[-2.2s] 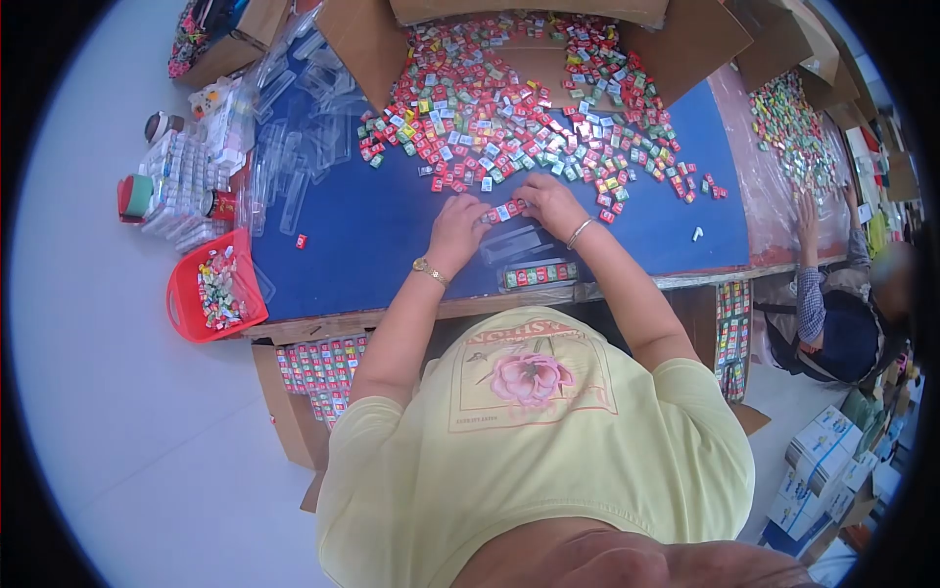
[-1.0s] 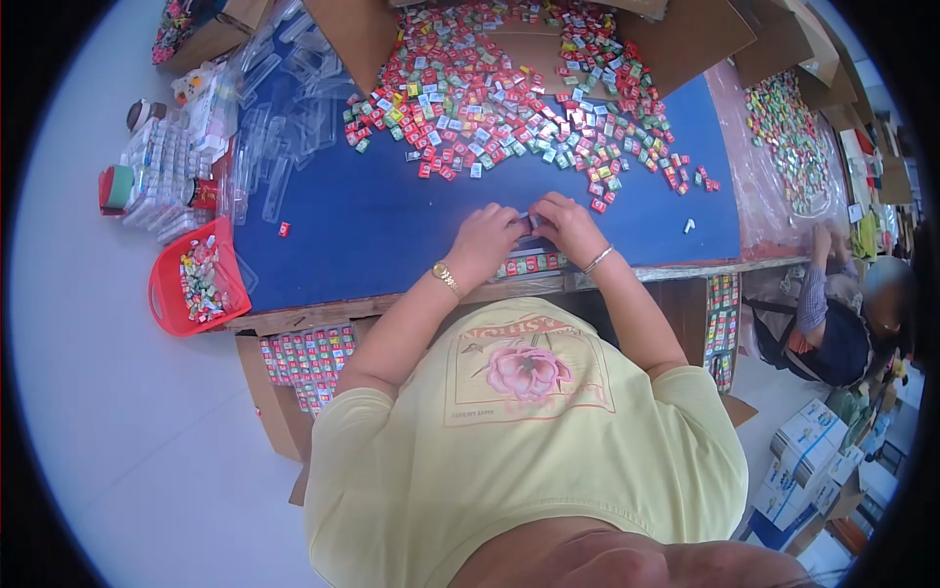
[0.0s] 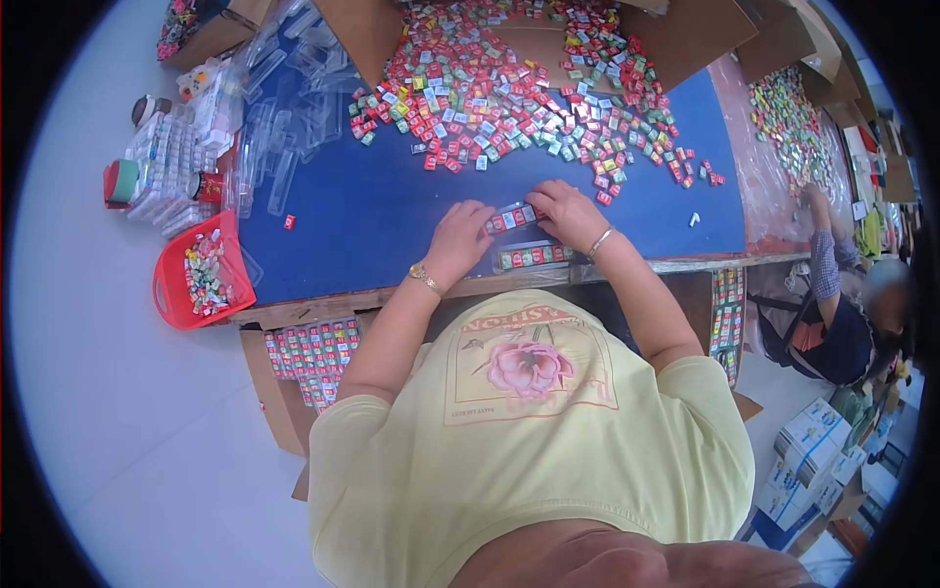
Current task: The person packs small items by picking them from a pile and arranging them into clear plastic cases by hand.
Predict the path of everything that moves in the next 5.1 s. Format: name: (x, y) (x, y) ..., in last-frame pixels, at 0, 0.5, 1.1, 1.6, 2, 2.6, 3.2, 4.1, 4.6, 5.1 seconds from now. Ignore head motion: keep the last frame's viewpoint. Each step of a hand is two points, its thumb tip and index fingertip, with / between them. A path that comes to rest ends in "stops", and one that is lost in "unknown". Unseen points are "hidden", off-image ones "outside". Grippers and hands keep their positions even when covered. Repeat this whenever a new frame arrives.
clear plastic case: (510, 220) (513, 218) (542, 253) (533, 242) (533, 242) (528, 204) (542, 217) (539, 253) (530, 241) (531, 258)
row of small colorful packets: (510, 220) (514, 218) (542, 254) (533, 243) (533, 243) (527, 204) (543, 216) (540, 253) (530, 243) (531, 260)
clear case of colorful packets: (533, 256) (533, 256) (533, 256) (533, 256) (533, 256) (536, 231) (537, 235) hidden hidden hidden
bunch of empty clear plastic cases: (301, 129) (301, 129) (301, 129) (286, 138) (293, 154) (326, 196) stops
left hand: (487, 239)/(489, 212) (479, 226)/(479, 208) (505, 262)/(509, 244) (335, 130)/(318, 116) (357, 149)/(335, 124) (429, 203)/(423, 178) (519, 246)/(514, 199) (506, 272)/(504, 241) (507, 252)/(501, 225) (508, 259)/(501, 241)
right hand: (544, 224)/(529, 199) (541, 225)/(529, 200) (568, 266)/(563, 236) (567, 218)/(566, 193) (565, 197)/(554, 168) (556, 224)/(547, 196) (566, 250)/(559, 211) (566, 261)/(563, 231) (561, 245)/(558, 221) (560, 250)/(557, 234)

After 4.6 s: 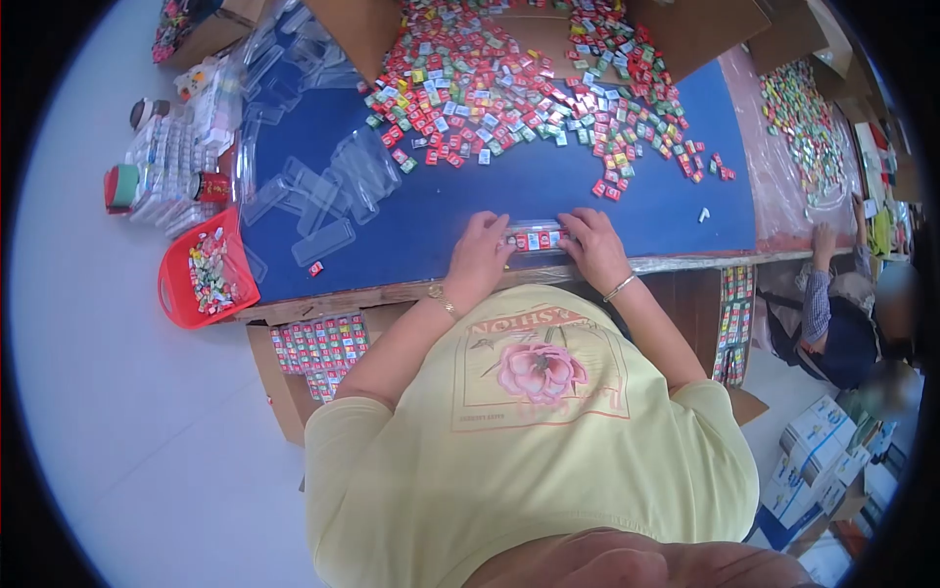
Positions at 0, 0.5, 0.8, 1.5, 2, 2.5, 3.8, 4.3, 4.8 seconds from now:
clear plastic case: hidden (373, 161) (366, 162) (510, 213) stops
left hand: (511, 248)/(505, 221) (511, 257)/(505, 238) (375, 173)/(350, 166) (490, 205)/(495, 190) (485, 161)/(486, 143) (495, 169)/(491, 150) (484, 177)/(477, 160) (497, 187)/(489, 161) (507, 182)/(505, 160)
right hand: (566, 242)/(563, 217) (566, 247)/(562, 230) (555, 217)/(551, 200) (492, 144)/(469, 128) (535, 160)/(528, 144) (516, 154)/(509, 133) (518, 179)/(511, 157) (526, 180)/(522, 159) (527, 178)/(523, 157)

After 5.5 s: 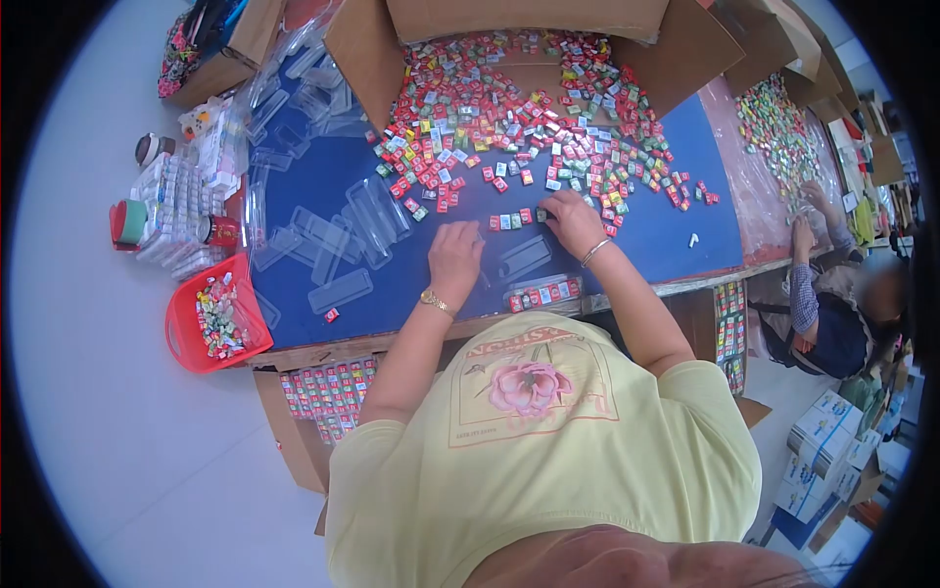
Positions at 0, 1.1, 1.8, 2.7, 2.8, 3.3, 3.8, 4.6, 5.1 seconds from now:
clear plastic case: (519, 260) (519, 260) (519, 260) (519, 260) (519, 260) (512, 259) (508, 259) (534, 295) (544, 293)
row of small colorful packets: (511, 220) (514, 222) (513, 223) (516, 243) (520, 260) (512, 259) (508, 259) (534, 297) (544, 293)
clear plastic case: hidden hidden hidden hidden hidden hidden (367, 226) (365, 212) (351, 208)
left hand: (484, 244)/(480, 222) (491, 242)/(493, 213) (493, 239)/(495, 215) (497, 257)/(500, 237) (499, 274)/(502, 255) (492, 277)/(492, 267) (426, 268)/(421, 260) (387, 228)/(375, 225) (368, 236)/(364, 233)
right hand: (551, 223)/(542, 206) (569, 215)/(562, 198) (536, 227)/(525, 206) (540, 245)/(526, 231) (542, 258)/(529, 246) (540, 256)/(539, 248) (536, 261)/(525, 245) (566, 309)/(559, 289) (558, 257)/(557, 244)

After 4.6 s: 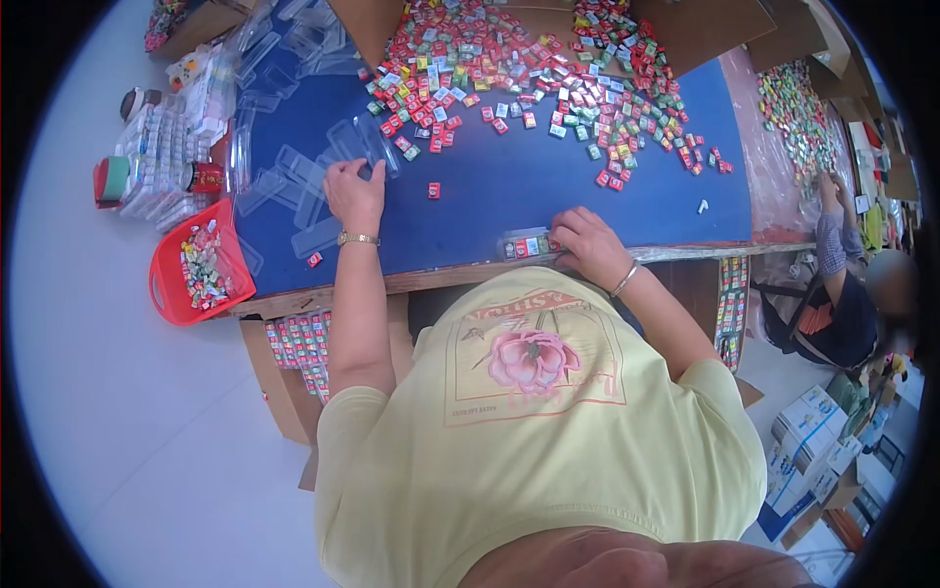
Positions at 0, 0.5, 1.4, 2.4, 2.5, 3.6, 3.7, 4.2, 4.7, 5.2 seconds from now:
clear plastic case: (352, 151) (336, 146) (511, 207) stops
row of small colorful packets: hidden hidden hidden hidden hidden (480, 162) (479, 163) (479, 165) (479, 165) (503, 199)
left hand: (375, 168)/(363, 165) (354, 175)/(349, 172) (466, 165)/(465, 149) (456, 176)/(440, 172) (461, 177)/(445, 170) (457, 185)/(444, 159) (459, 184)/(452, 155) (430, 199)/(424, 176) (455, 186)/(449, 158) (485, 214)/(489, 191)
right hand: (563, 262)/(557, 241) (558, 207)/(558, 192) (499, 153)/(489, 140) (498, 168)/(484, 150) (500, 165)/(487, 145) (518, 170)/(506, 145) (511, 168)/(499, 146) (563, 147)/(555, 126) (518, 163)/(509, 139) (527, 204)/(514, 188)

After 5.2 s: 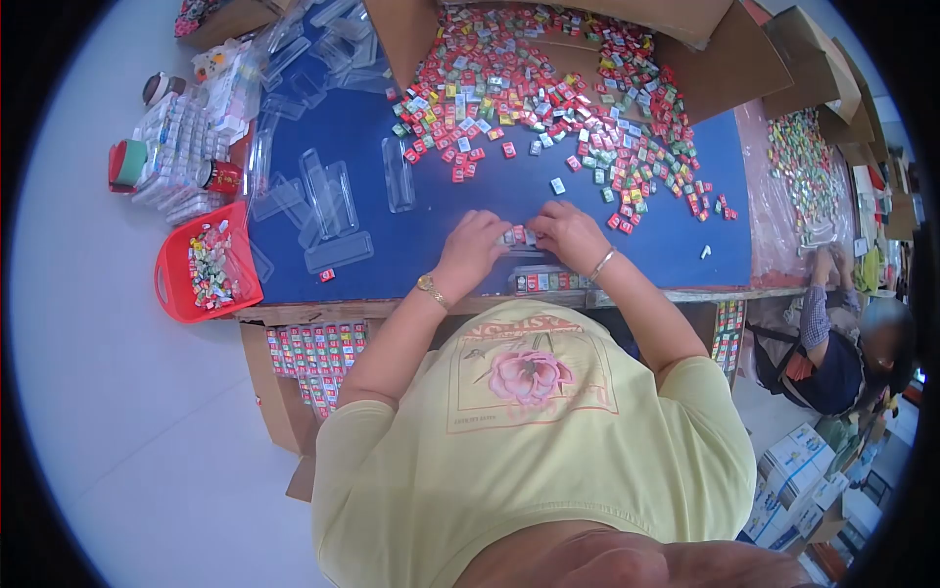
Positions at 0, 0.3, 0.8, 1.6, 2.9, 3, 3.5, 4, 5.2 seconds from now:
clear plastic case: (524, 245) (535, 241) (524, 235) (537, 280) (552, 279) stops
row of small colorful packets: (519, 235) (535, 241) (525, 235) (537, 282) (552, 280) stops
clear plastic case: (338, 253) (338, 253) (338, 253) (338, 253) (505, 219) (512, 222) stops
left hand: (500, 248)/(506, 226) (505, 245)/(511, 236) (503, 245)/(502, 233) (504, 299)/(508, 271) (519, 231)/(524, 211) (526, 228)/(527, 208) (517, 161)/(517, 143) (502, 184)/(505, 167) (491, 196)/(480, 190)
right hand: (541, 242)/(530, 225) (564, 248)/(563, 235) (549, 242)/(551, 235) (572, 293)/(568, 277) (533, 154)/(529, 138) (536, 157)/(531, 142) (545, 149)/(543, 135) (555, 185)/(551, 167) (556, 179)/(554, 168)

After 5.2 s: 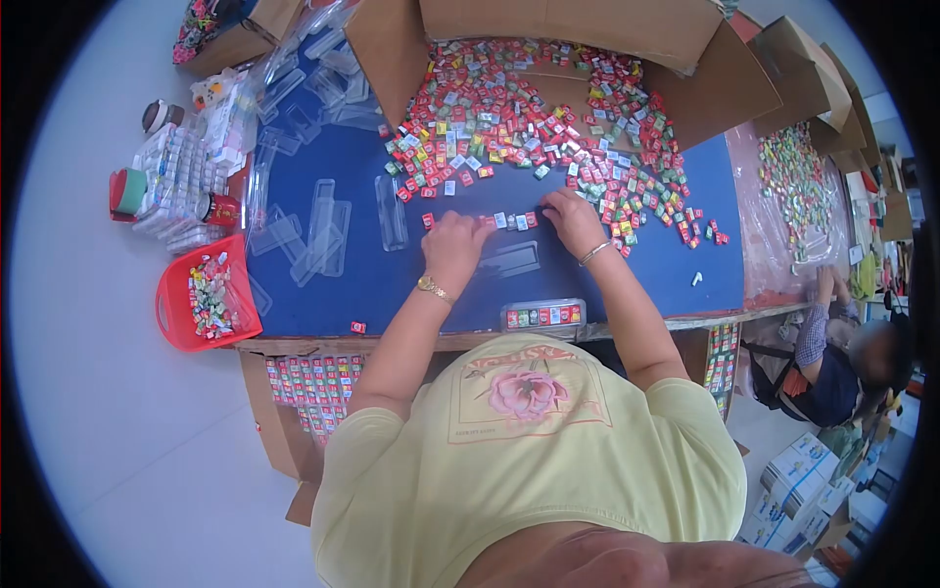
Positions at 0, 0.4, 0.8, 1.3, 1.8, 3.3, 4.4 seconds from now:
row of small colorful packets: (510, 220) (510, 222) (515, 221) (518, 222) (520, 223) (503, 269) (521, 263)
left hand: (482, 235)/(470, 228) (478, 241)/(479, 227) (490, 236)/(492, 215) (501, 233)/(505, 214) (500, 234)/(505, 218) (479, 281)/(480, 269) (513, 286)/(517, 271)
right hand: (545, 215)/(544, 204) (566, 209)/(566, 196) (576, 209)/(576, 195) (538, 231)/(532, 207) (543, 235)/(542, 216) (529, 269)/(524, 255) (531, 272)/(531, 269)

